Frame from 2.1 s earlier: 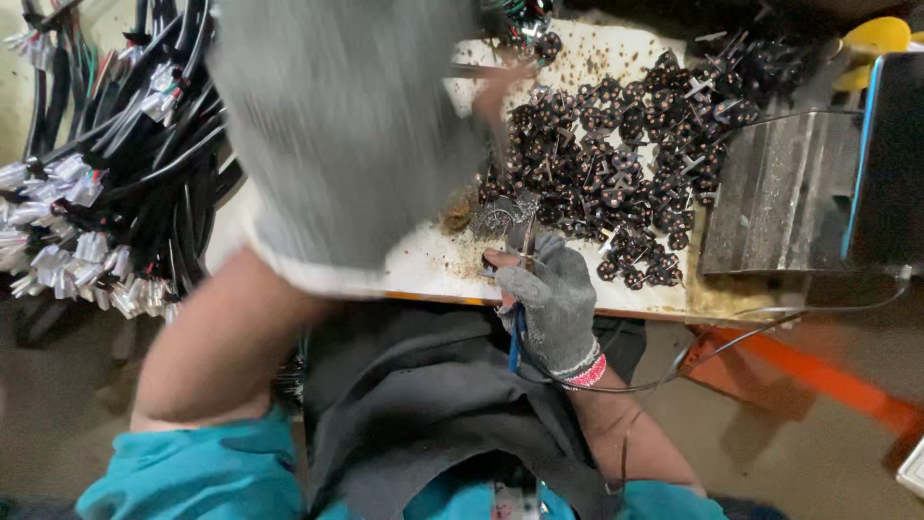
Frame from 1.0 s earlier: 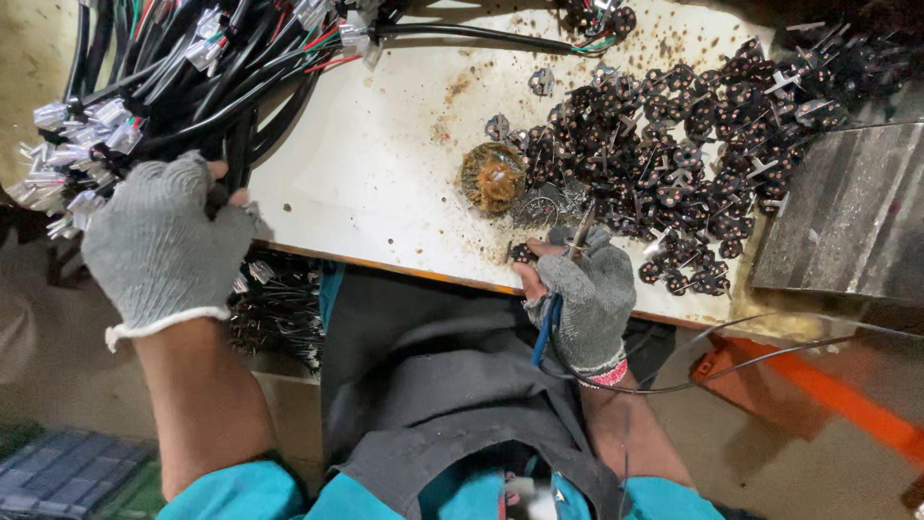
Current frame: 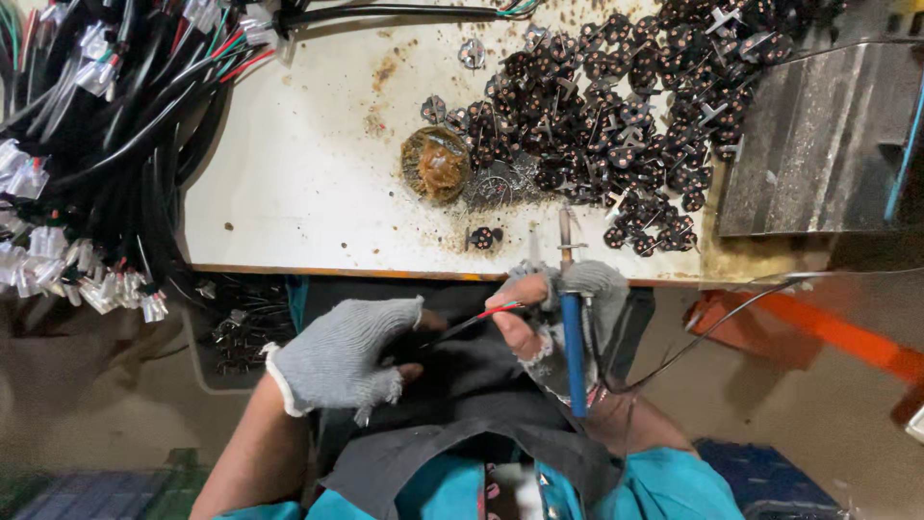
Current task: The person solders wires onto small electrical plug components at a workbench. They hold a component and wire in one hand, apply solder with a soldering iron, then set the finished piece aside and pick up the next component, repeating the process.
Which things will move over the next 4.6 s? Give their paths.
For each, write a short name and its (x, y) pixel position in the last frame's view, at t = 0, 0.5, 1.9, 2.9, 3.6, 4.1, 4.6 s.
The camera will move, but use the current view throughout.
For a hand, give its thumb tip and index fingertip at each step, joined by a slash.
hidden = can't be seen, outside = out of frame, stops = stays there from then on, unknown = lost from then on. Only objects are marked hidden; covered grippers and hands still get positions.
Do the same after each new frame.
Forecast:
blue-handled soldering iron: (570, 303) (564, 301) (557, 254) (550, 285) (536, 313) (525, 314) (527, 314)
black cable with colored wires: (430, 341) (456, 311) (368, 223) (426, 261) (431, 262) (425, 260) (422, 263)
left hand: (423, 367)/(437, 323) (478, 321)/(472, 311) (404, 216)/(385, 220) (456, 264)/(444, 254) (461, 259)/(452, 252) (464, 262)/(445, 256) (456, 263)/(443, 259)
right hand: (501, 307)/(508, 288) (486, 306)/(500, 298) (500, 242)/(511, 231) (501, 308)/(515, 253) (500, 313)/(510, 290) (501, 304)/(501, 288) (506, 304)/(503, 283)

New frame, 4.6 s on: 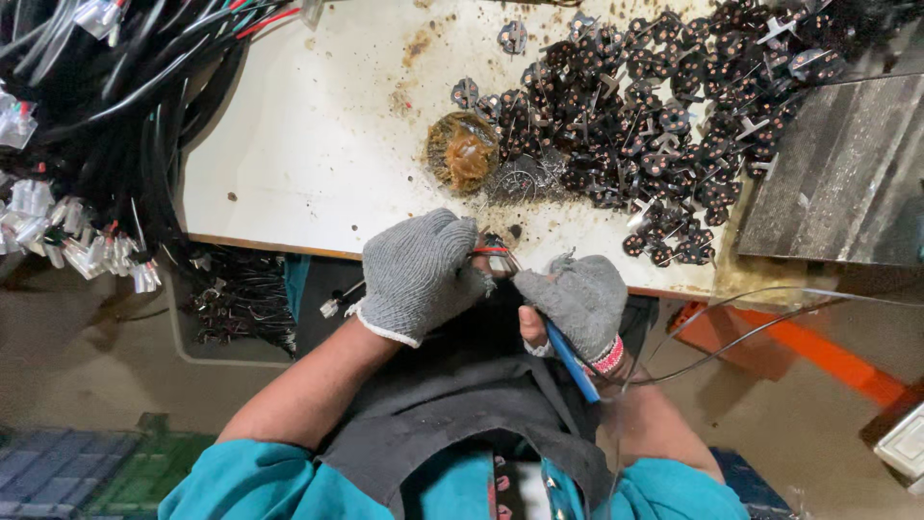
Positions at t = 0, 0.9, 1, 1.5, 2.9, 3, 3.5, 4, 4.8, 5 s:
blue-handled soldering iron: (543, 318) (540, 316) (544, 322) (542, 320) (549, 317) (552, 317) (564, 285) (554, 256) (580, 271) (586, 270)
black cable with colored wires: (442, 257) (443, 256) (442, 257) (443, 257) (442, 257) (442, 257) (443, 259) (445, 255) (461, 258) (467, 261)
left hand: (477, 260)/(464, 254) (480, 258)/(468, 251) (479, 257)/(466, 251) (479, 260)/(466, 250) (479, 256)/(463, 252) (479, 257)/(463, 252) (477, 260)/(464, 252) (481, 256)/(466, 246) (485, 263)/(479, 260) (493, 270)/(487, 263)
right hand: (522, 306)/(521, 283) (524, 307)/(518, 293) (520, 309)/(517, 296) (522, 308)/(517, 292) (527, 311)/(525, 288) (528, 311)/(529, 287) (528, 270)/(535, 262) (511, 249)/(527, 228) (510, 268)/(521, 270) (507, 269)/(521, 269)

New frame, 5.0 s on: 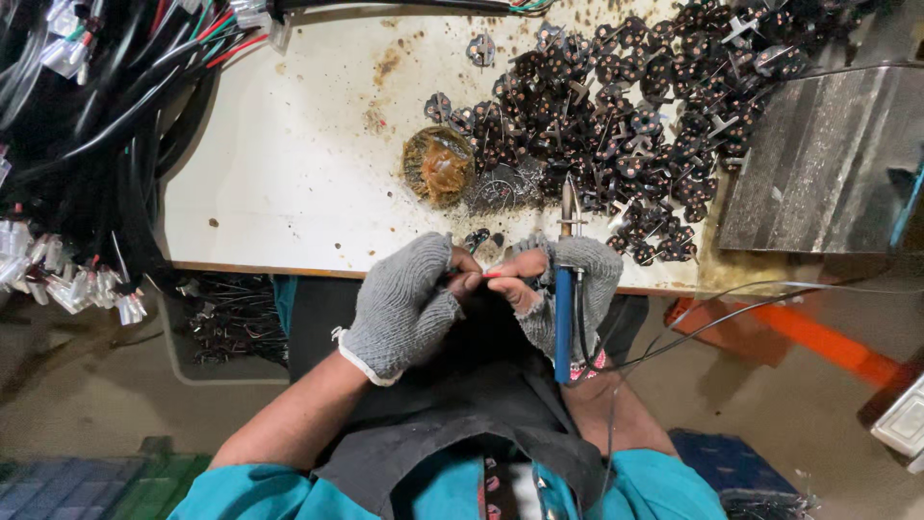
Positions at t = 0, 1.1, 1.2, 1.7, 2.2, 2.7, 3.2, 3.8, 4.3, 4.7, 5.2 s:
blue-handled soldering iron: (564, 277) (569, 266) (567, 265) (566, 274) (553, 313) (509, 290) (521, 280) (516, 287) (528, 316) (526, 322) (516, 330)
black cable with colored wires: (448, 274) (363, 199) (364, 198) (365, 208) (423, 299) (434, 285) (435, 270) (439, 271) (430, 261) stops
round black plug component: (478, 238) (374, 146) (373, 146) (377, 155) (467, 278) (470, 271) (469, 250) (470, 252) (467, 249) stops
left hand: (473, 282)/(467, 275) (402, 196)/(386, 198) (401, 196)/(386, 197) (405, 200)/(389, 202) (446, 322)/(435, 321) (456, 286)/(446, 277) (460, 268)/(448, 261) (463, 263)/(448, 259) (460, 259)/(442, 260) stops
right hand: (487, 280)/(502, 280) (509, 245)/(528, 245) (509, 244)/(521, 247) (509, 252)/(546, 246) (476, 303)/(497, 274) (477, 280)/(470, 255) (477, 265)/(485, 244) (476, 260)/(481, 257) (488, 320)/(502, 284) (507, 314)/(497, 292) (496, 316)/(494, 310)

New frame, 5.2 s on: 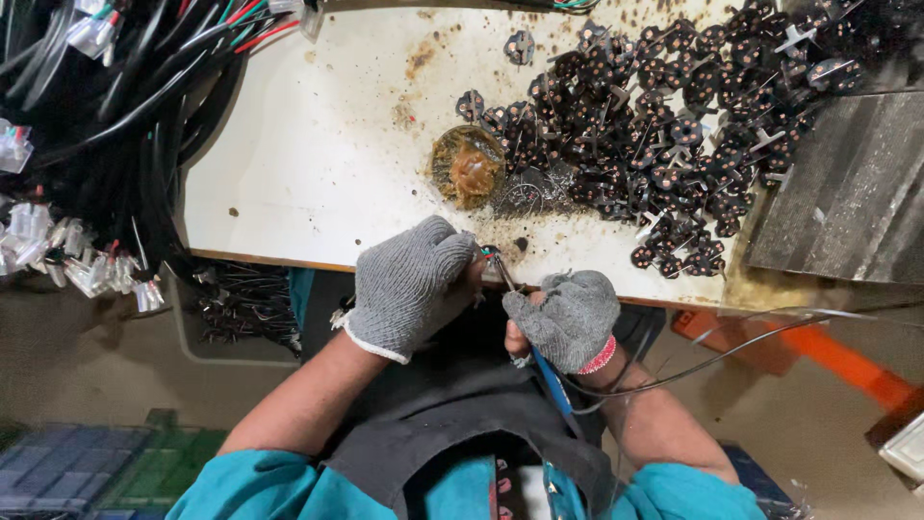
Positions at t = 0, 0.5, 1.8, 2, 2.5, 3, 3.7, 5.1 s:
blue-handled soldering iron: (534, 338) (548, 338) (540, 337) (551, 342) (562, 347) (548, 342) (591, 344) (640, 330)
right hand: (515, 322)/(513, 316) (527, 324)/(521, 306) (522, 326)/(515, 305) (525, 325)/(523, 305) (533, 329)/(535, 307) (528, 330)/(528, 310) (541, 330)/(557, 294) (578, 286)/(597, 283)

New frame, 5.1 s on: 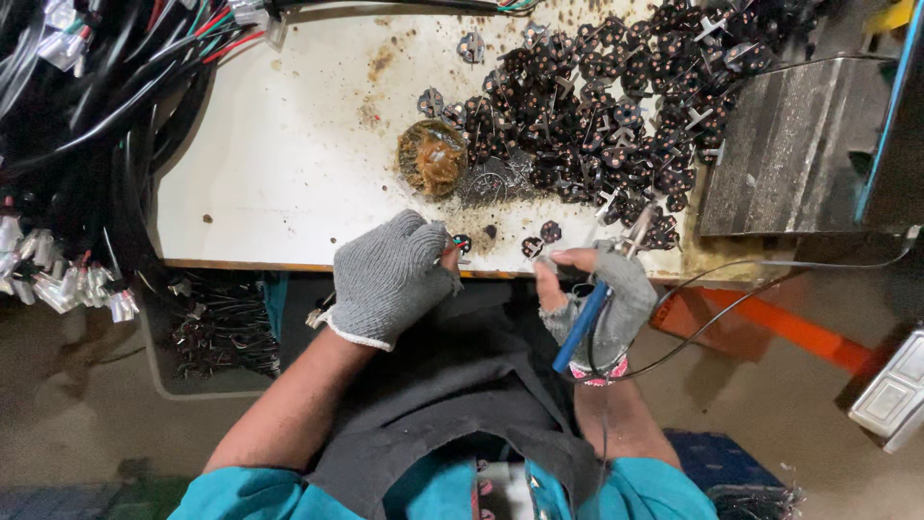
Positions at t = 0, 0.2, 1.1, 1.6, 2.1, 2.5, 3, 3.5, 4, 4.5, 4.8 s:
blue-handled soldering iron: (602, 289) (574, 264) (514, 262) (515, 286) (536, 264) (519, 266) (518, 277) (515, 272) (516, 269) (518, 279) (524, 291)
round black plug component: (531, 247) (525, 244) (486, 233) stops
right hand: (543, 256)/(559, 250) (525, 254)/(537, 243) (486, 248)/(492, 229) (490, 270)/(480, 260) (505, 265)/(520, 230) (490, 255)/(497, 228) (490, 268)/(489, 247) (486, 259)/(488, 237) (486, 250)/(490, 228) (489, 266)/(489, 248) (496, 277)/(496, 257)

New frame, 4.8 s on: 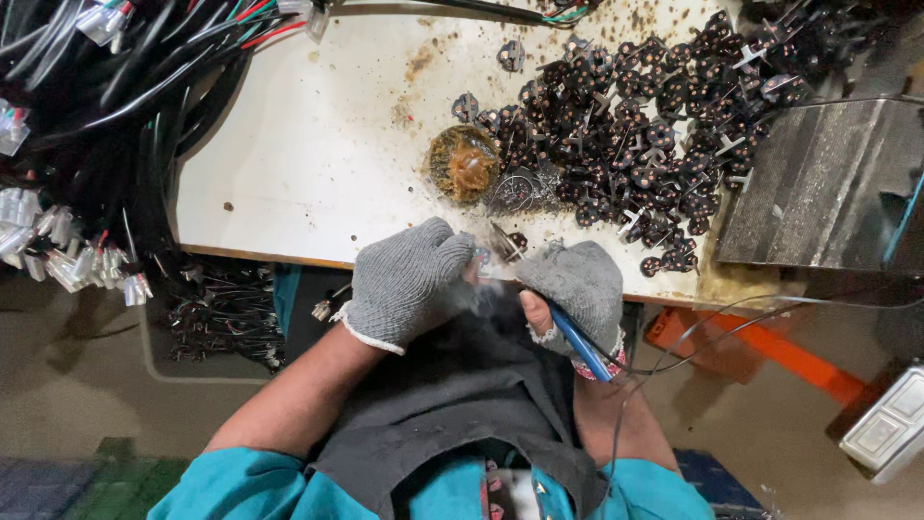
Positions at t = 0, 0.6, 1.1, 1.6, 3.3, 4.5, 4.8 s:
blue-handled soldering iron: (550, 306) (608, 282) (565, 275) (576, 289) (562, 283) (584, 334) (587, 344)
black cable with colored wires: (448, 266) (452, 266) (399, 320) hidden hidden hidden hidden
round black plug component: (481, 256) (489, 247) (467, 280) hidden hidden hidden hidden
left hand: (473, 262)/(459, 261) (476, 261)/(466, 254) (400, 322)/(403, 307) unknown
right hand: (523, 290)/(525, 270) (577, 298)/(572, 268) (539, 265)/(533, 240) (522, 290)/(548, 259) (503, 280)/(532, 267) (520, 330)/(527, 325) (520, 339)/(533, 332)

